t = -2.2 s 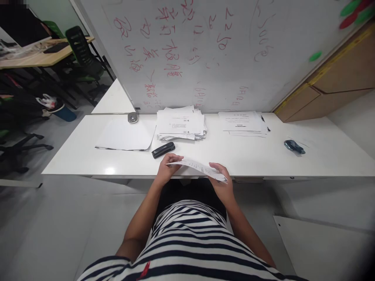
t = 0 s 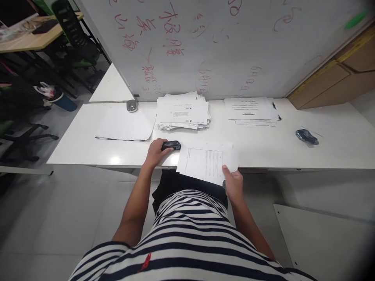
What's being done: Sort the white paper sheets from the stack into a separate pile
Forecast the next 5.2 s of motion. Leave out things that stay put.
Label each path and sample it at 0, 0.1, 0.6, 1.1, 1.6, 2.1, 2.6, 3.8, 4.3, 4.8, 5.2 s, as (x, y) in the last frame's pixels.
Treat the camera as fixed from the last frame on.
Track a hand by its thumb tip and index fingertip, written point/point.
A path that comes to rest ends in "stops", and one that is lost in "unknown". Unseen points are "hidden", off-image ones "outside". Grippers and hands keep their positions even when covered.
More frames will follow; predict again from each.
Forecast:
paper sheets with printed table: (206, 162) (203, 162) (195, 165) (192, 166) (193, 165) (190, 167) (191, 170) (205, 163) (208, 160) (195, 163) (189, 161)
right hand: (223, 166)/(223, 171) (220, 166)/(219, 169) (212, 163)/(209, 165) (208, 164)/(208, 168) (208, 165)/(211, 164) (205, 169)/(205, 164) (207, 173)/(206, 164) (219, 173)/(221, 168) (222, 170)/(227, 166) (210, 168)/(215, 169) (204, 165)/(207, 162)

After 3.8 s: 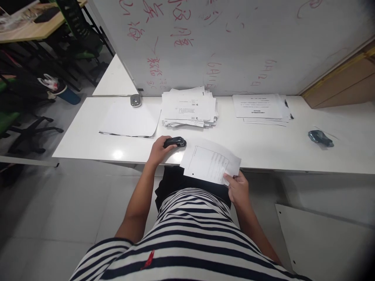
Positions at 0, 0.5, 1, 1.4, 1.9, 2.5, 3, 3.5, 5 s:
paper sheets with printed table: (210, 162) (213, 160) (199, 162) (193, 160) (195, 161) (236, 153) (233, 146) (231, 166) (259, 103)
left hand: (175, 145)/(173, 140) (176, 147)/(173, 140) (176, 147)/(174, 141) (175, 140)/(177, 135) (187, 131)/(187, 126) (187, 159)/(190, 158) (209, 146)/(209, 144) (214, 168)/(219, 162) (187, 150)/(183, 141)
right hand: (225, 172)/(227, 168) (228, 170)/(233, 166) (216, 168)/(221, 169) (210, 164)/(212, 162) (210, 161)/(212, 162) (252, 157)/(250, 161) (240, 150)/(242, 145) (245, 161)/(242, 158) (280, 95)/(292, 91)

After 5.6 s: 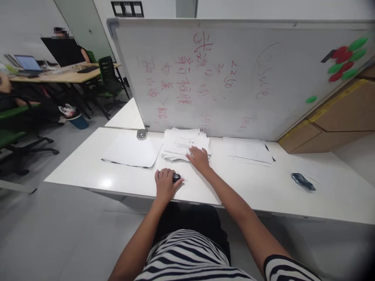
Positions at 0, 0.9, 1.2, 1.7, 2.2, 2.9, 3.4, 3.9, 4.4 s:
black stapler: (174, 177) (164, 181) (170, 178) stops
white paper sheets: (186, 143) (206, 147) (211, 168) (219, 178) (219, 177) (216, 175) (207, 172) (212, 175) (220, 186)
left hand: (181, 179)/(175, 174) (182, 169)/(180, 164) (196, 154)/(197, 156) (203, 176)/(203, 181) (209, 180)/(208, 172) (203, 175)/(202, 171) (196, 172)/(195, 168) (199, 180)/(198, 175) (204, 185)/(202, 175)
right hand: (188, 154)/(188, 149) (220, 155)/(218, 155) (230, 166)/(226, 168) (229, 195)/(227, 194) (232, 188)/(232, 187) (222, 187)/(226, 179) (216, 198)/(214, 193) (225, 195)/(224, 188) (230, 194)/(232, 190)

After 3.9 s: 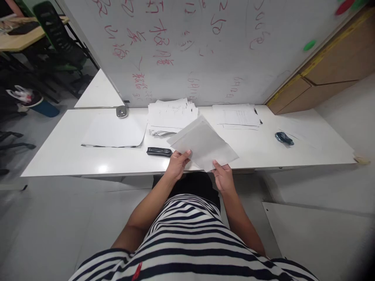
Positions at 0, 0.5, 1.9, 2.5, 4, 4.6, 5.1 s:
white paper sheets: (202, 144) (210, 153) (191, 169) (193, 169) (193, 162) (207, 158) (207, 159)
left hand: (190, 150)/(188, 146) (195, 154)/(192, 146) (165, 154)/(163, 148) (165, 154)/(163, 148) (161, 151)/(162, 147) (165, 153)/(161, 148) (166, 153)/(161, 147)
right hand: (215, 160)/(215, 155) (221, 159)/(222, 155) (208, 172)/(206, 171) (209, 172)/(207, 170) (212, 162)/(208, 159) (230, 161)/(226, 162) (227, 162)/(226, 167)

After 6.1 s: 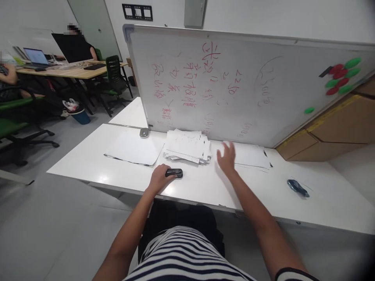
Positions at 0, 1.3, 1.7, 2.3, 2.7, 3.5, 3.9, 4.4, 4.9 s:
white paper sheets: hidden (184, 143) (184, 145) (184, 146) (182, 144) (197, 195) (199, 192) (206, 179) (200, 185)
left hand: (176, 175)/(171, 171) (176, 176)/(172, 171) (176, 176)/(172, 171) (176, 176)/(172, 171) (175, 174)/(171, 168) (188, 181)/(186, 186) (192, 182)/(190, 177) (196, 184)/(188, 174) (198, 186)/(195, 180)
right hand: (220, 151)/(223, 144) (195, 152)/(192, 154) (191, 155)/(192, 158) (193, 155)/(192, 157) (194, 152)/(193, 155) (219, 197)/(215, 195) (216, 200)/(209, 200) (220, 188)/(219, 184) (213, 191)/(217, 187)

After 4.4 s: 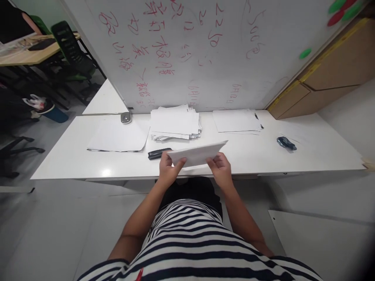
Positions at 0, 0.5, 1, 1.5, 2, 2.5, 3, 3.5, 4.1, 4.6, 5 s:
white paper sheets: (194, 154) (191, 160) (186, 148) (205, 163) (195, 170) (184, 172) (186, 172) (186, 170) (210, 164) (208, 164) (210, 162)
left hand: (184, 160)/(176, 153) (188, 163)/(186, 157) (180, 156)/(179, 151) (168, 156)/(163, 148) (167, 157)/(164, 152) (167, 159)/(165, 146) (180, 148)/(179, 147) (169, 156)/(166, 149) (168, 158)/(162, 152) stops
right hand: (209, 160)/(209, 156) (204, 164)/(208, 159) (199, 169)/(203, 158) (217, 173)/(218, 169) (208, 176)/(208, 172) (198, 175)/(196, 172) (199, 175)/(197, 171) (203, 171)/(201, 168) (231, 162)/(229, 162) stops

